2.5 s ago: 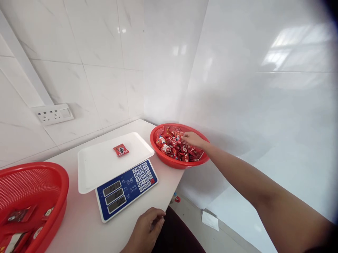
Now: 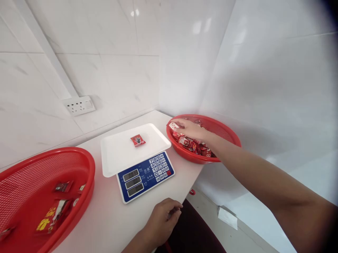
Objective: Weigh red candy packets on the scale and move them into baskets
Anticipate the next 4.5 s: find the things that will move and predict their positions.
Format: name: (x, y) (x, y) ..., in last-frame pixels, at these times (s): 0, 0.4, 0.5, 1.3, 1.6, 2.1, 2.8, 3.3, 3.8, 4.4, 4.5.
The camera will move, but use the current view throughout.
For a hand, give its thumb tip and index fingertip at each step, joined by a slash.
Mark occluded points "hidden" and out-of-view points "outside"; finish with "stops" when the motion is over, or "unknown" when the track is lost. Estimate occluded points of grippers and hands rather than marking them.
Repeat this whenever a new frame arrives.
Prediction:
red candy packet with white label: (174, 126) (147, 139) stops
right hand: (174, 130)/(169, 123) (163, 136)/(157, 129) (170, 135)/(163, 128) (197, 146)/(200, 141) (197, 147)/(200, 139) (199, 142)/(198, 139) (197, 126)/(197, 123) (192, 125)/(191, 122) (191, 129)/(190, 126) (202, 130)/(202, 129) (204, 131)/(202, 130)

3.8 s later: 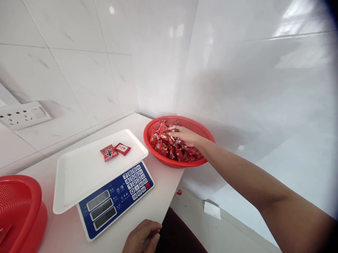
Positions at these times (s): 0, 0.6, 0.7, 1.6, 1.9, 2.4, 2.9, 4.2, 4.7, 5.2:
red candy packet with gold label: hidden (165, 147) (165, 147) (163, 139) (137, 140) (118, 143) (122, 147) stops
right hand: (168, 134)/(167, 130) (179, 134)/(179, 133) (181, 134)/(180, 133) (162, 142)/(166, 142) (136, 140)/(137, 140) (117, 148)/(115, 140) (139, 135)/(140, 126) (192, 139)/(191, 136) (185, 158)/(181, 145) (185, 159)/(181, 152)

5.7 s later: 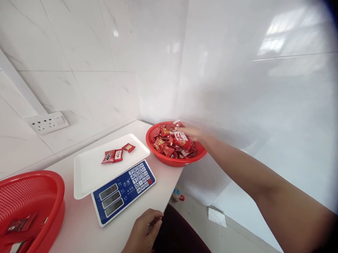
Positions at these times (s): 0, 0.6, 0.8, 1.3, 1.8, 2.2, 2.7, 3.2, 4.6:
right hand: (174, 129)/(173, 126) (170, 131)/(169, 131) (171, 133)/(170, 132) (174, 131)/(174, 123) (182, 161)/(177, 157) (179, 158)/(177, 157) (176, 158)/(175, 157) (172, 143)/(171, 139) (144, 139)/(144, 138)

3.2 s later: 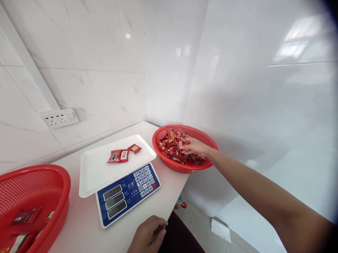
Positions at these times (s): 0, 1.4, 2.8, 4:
right hand: (180, 148)/(179, 143) (151, 141)/(151, 140) (179, 160)/(178, 155) (182, 142)/(178, 140)

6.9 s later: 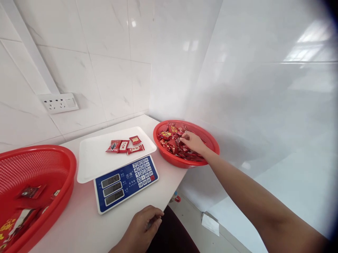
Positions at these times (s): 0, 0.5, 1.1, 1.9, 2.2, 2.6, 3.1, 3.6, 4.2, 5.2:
bunch of red candy packets: hidden hidden hidden (183, 139) (167, 179) (145, 211) (142, 207) (143, 209) (145, 214) (146, 217)
small red candy packet: hidden hidden hidden hidden hidden (143, 194) (146, 181) (132, 142) (129, 143) (129, 143)
left hand: (161, 219)/(166, 220) (160, 220)/(165, 221) (160, 219)/(166, 219) (162, 218)/(166, 216) (151, 210)/(155, 190) (153, 209)/(159, 210) (149, 205)/(153, 202) (151, 208)/(153, 205) (156, 222)/(158, 214) (155, 221)/(157, 216)
right hand: (181, 139)/(181, 139) (181, 161)/(174, 159) (176, 158)/(174, 158) (182, 127)/(181, 123) (160, 164)/(156, 157) (138, 199)/(130, 194) (141, 183)/(135, 176) (133, 143)/(131, 135) (159, 175)/(158, 175) (159, 181)/(158, 178)

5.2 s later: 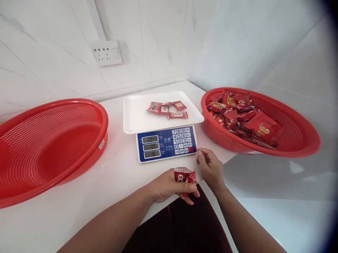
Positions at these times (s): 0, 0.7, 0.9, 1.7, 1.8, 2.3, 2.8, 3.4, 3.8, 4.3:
left hand: (198, 189)/(197, 184) (197, 186)/(192, 183) (196, 186)/(192, 181) (195, 187)/(192, 182) (196, 187)/(192, 182) (198, 187)/(200, 181) (198, 185)/(199, 180) (194, 178)/(193, 177) stops
right hand: (199, 152)/(196, 150) (199, 148)/(195, 146) (193, 125)/(188, 121) (175, 106)/(169, 103) (179, 109)/(172, 105) (205, 147)/(204, 144) (204, 150)/(203, 146) (202, 136)/(201, 129) (160, 117)/(161, 102) (162, 104)/(167, 106)

